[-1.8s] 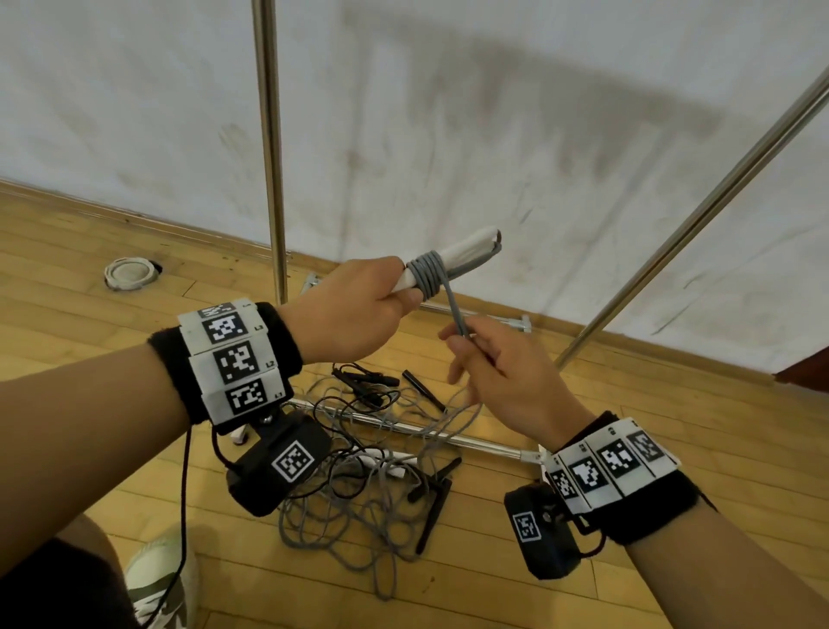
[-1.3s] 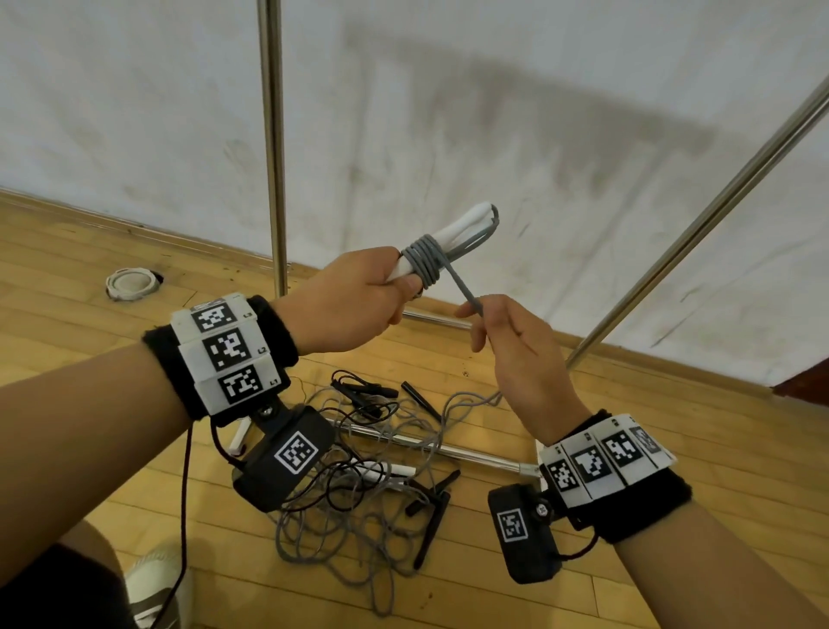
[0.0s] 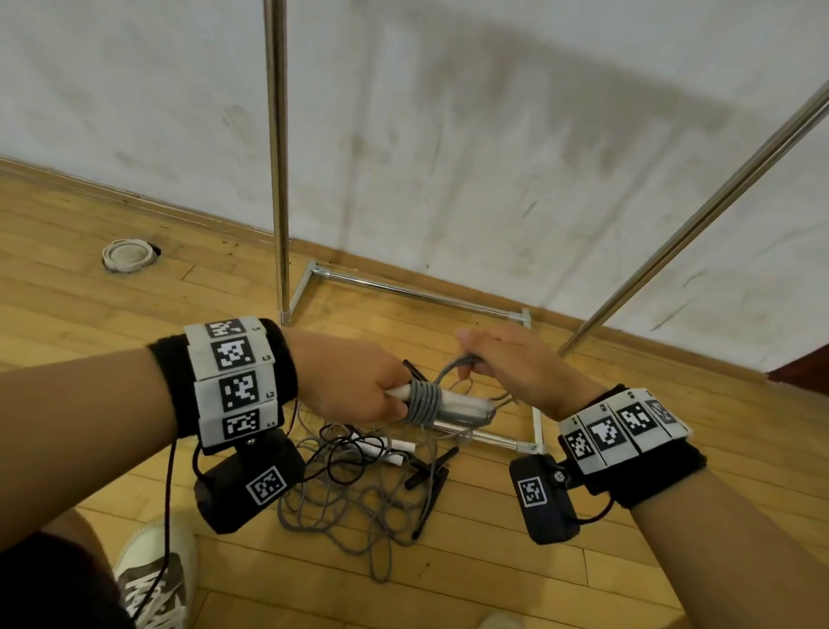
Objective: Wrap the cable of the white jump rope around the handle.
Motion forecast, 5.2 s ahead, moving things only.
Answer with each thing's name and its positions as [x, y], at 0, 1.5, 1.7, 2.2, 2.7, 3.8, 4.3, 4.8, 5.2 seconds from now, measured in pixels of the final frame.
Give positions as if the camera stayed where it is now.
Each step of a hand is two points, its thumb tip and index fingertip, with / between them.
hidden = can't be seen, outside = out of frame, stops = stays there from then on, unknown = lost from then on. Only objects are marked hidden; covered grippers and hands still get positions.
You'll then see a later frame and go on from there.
white jump rope with grey cable: [427, 403] [444, 387] [432, 410] [431, 329] [446, 313] [423, 363] [442, 310] [455, 339] [441, 407]
left hand: [411, 407]/[389, 411] [417, 391]/[396, 397] [409, 412]/[385, 416] [408, 338]/[391, 342] [420, 325]/[403, 336] [398, 372]/[385, 367] [416, 324]/[399, 333] [419, 353]/[403, 363] [406, 415]/[386, 421]
right hand: [455, 330]/[458, 377] [468, 375]/[466, 378] [458, 368]/[472, 386] [459, 343]/[459, 362] [466, 349]/[450, 360] [462, 352]/[466, 375] [465, 340]/[447, 356] [468, 367]/[459, 379] [470, 386]/[454, 371]

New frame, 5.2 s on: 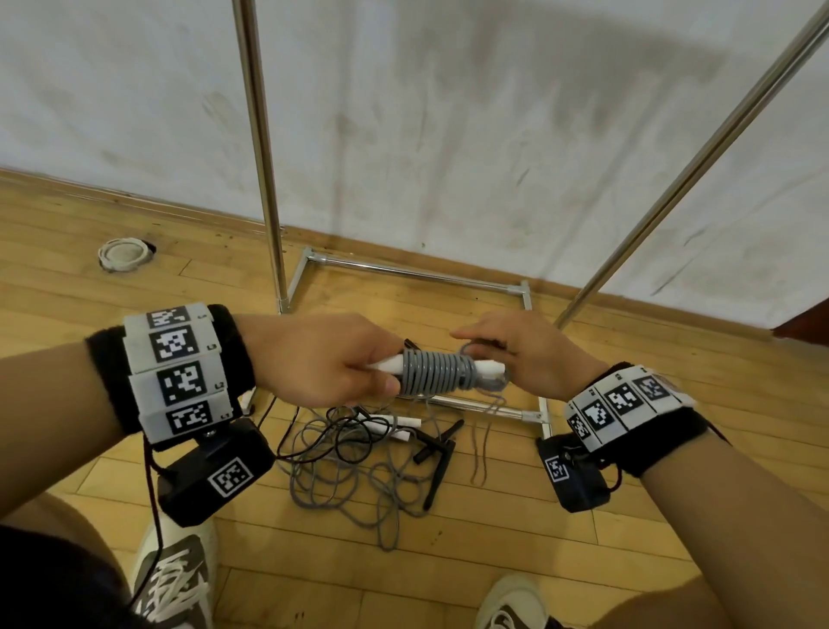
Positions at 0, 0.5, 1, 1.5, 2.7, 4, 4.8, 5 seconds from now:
white jump rope with grey cable: [437, 372] [412, 350] [424, 266] [437, 265] [455, 277] [422, 285] [457, 326] [449, 376]
left hand: [401, 380]/[381, 387] [386, 363]/[366, 367] [396, 288]/[376, 301] [405, 289]/[391, 304] [425, 297]/[424, 312] [396, 300]/[378, 306] [422, 338]/[403, 350] [414, 381]/[392, 387]
right hand: [466, 352]/[450, 339] [451, 313]/[481, 336] [449, 295]/[439, 301] [451, 305]/[428, 312] [443, 314]/[441, 359] [457, 327]/[440, 314] [450, 339]/[454, 346] [447, 359]/[480, 359]

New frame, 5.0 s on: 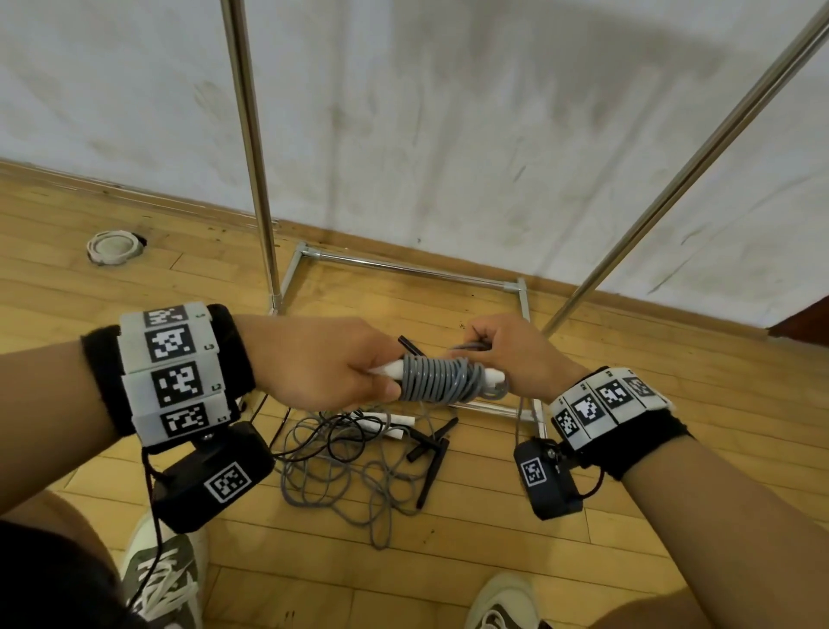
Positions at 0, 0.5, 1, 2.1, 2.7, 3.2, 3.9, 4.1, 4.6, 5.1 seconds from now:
white jump rope with grey cable: [439, 379] [412, 340] [432, 270] [430, 407] [437, 294] [450, 281] [442, 310] [425, 317] [410, 310] [410, 334]
left hand: [403, 384]/[380, 390] [385, 351]/[372, 347] [407, 289]/[391, 305] [400, 411]/[371, 416] [412, 310]/[394, 327] [429, 299]/[414, 322] [457, 307]/[432, 325] [460, 325]/[421, 331] [445, 319]/[411, 318] [441, 353]/[412, 333]
right hand: [438, 360]/[472, 361] [446, 326]/[438, 343] [450, 316]/[429, 326] [439, 356]/[453, 359] [439, 320]/[446, 336] [462, 314]/[451, 302] [412, 349]/[432, 322] [410, 356]/[420, 342] [459, 323]/[454, 317] [439, 332]/[442, 322]

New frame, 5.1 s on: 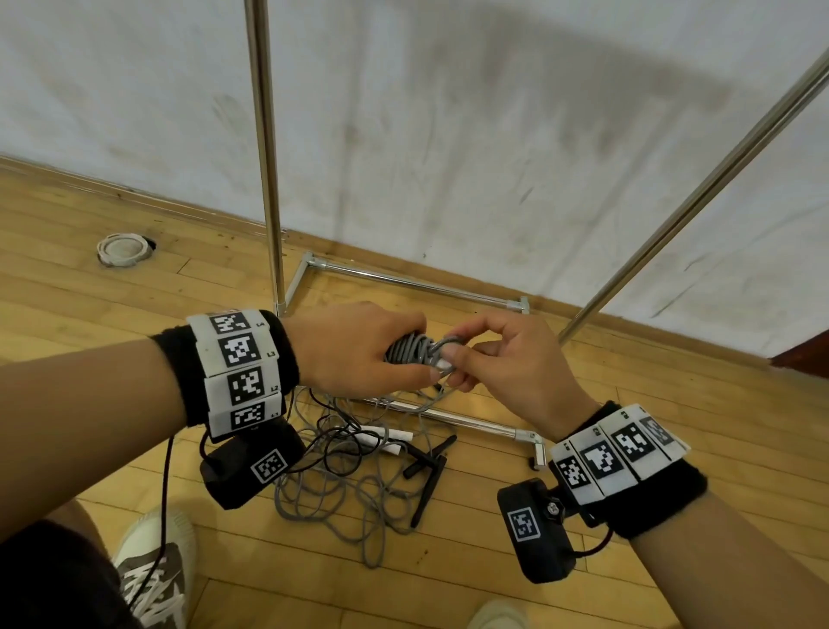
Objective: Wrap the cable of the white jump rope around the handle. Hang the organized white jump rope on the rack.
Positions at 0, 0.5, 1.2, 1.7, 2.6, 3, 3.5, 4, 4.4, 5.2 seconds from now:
white jump rope with grey cable: [414, 350] [415, 347] [416, 353] [413, 335] [412, 312] [437, 357] [412, 304] [426, 192] outside outside
left hand: [446, 371]/[416, 349] [438, 361]/[405, 358] [443, 375]/[400, 352] [433, 358]/[429, 333] [445, 302]/[434, 320] [461, 310]/[465, 305] [462, 238]/[466, 239] outside outside outside
right hand: [443, 350]/[447, 339] [448, 359]/[440, 338] [443, 336]/[439, 341] [471, 301]/[462, 309] [519, 256]/[513, 260] [496, 262]/[492, 267] [478, 260]/[496, 256] outside outside outside

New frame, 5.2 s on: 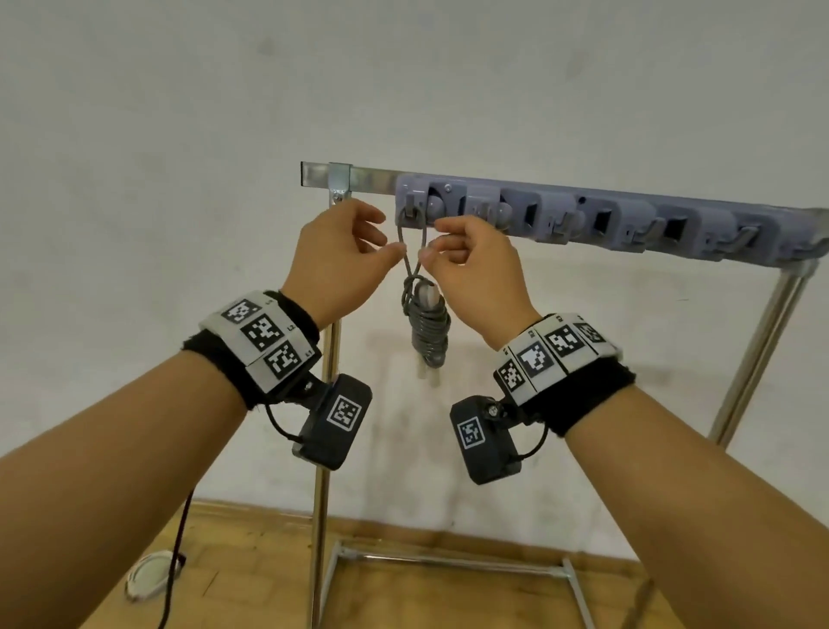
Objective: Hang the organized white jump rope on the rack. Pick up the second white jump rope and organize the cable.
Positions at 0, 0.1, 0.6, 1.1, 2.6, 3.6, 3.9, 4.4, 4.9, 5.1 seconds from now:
white jump rope with grey cable: [429, 323] [389, 351] stops
white jump rope with grey cable: outside outside outside outside outside [652, 628] outside outside [605, 606] [600, 618]
left hand: [400, 239]/[388, 221] [410, 267]/[397, 257] outside outside outside outside outside outside outside outside
right hand: [424, 247]/[434, 225] [436, 271]/[449, 249] outside outside outside outside outside outside [590, 627]/outside outside

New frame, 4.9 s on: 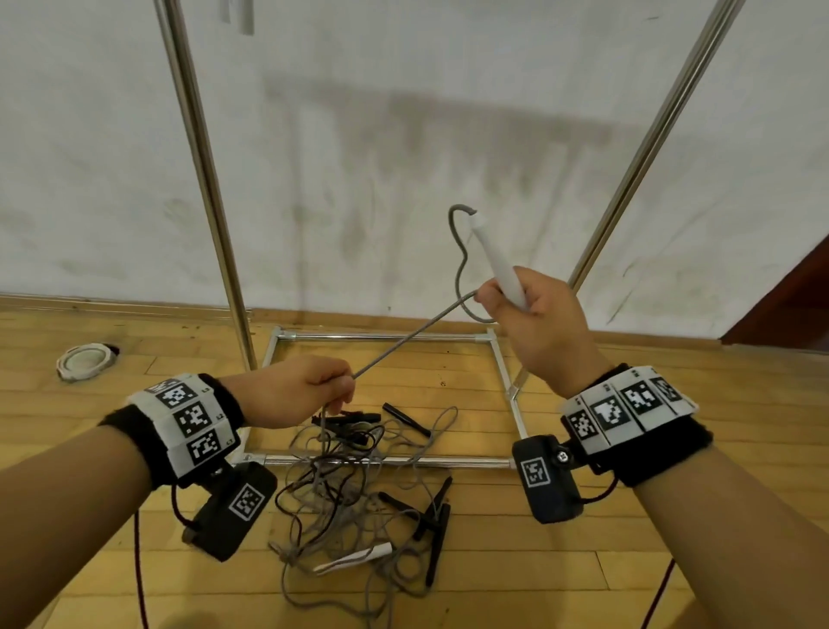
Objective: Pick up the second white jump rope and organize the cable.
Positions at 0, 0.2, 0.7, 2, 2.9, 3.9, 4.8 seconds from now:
white jump rope with grey cable: [500, 266] [495, 283] [415, 348] [416, 334] [441, 341] [485, 286] [425, 326]
left hand: [354, 378]/[349, 404] [344, 369]/[345, 392] [401, 361]/[403, 387] [393, 368]/[389, 391] [378, 377]/[373, 405] [349, 395]/[337, 420] [374, 393]/[374, 413]
right hand: [483, 285]/[484, 302] [485, 307]/[500, 328] [410, 365]/[406, 364] [406, 358]/[412, 374] [435, 359]/[431, 361] [473, 308]/[480, 327] [413, 345]/[425, 364]

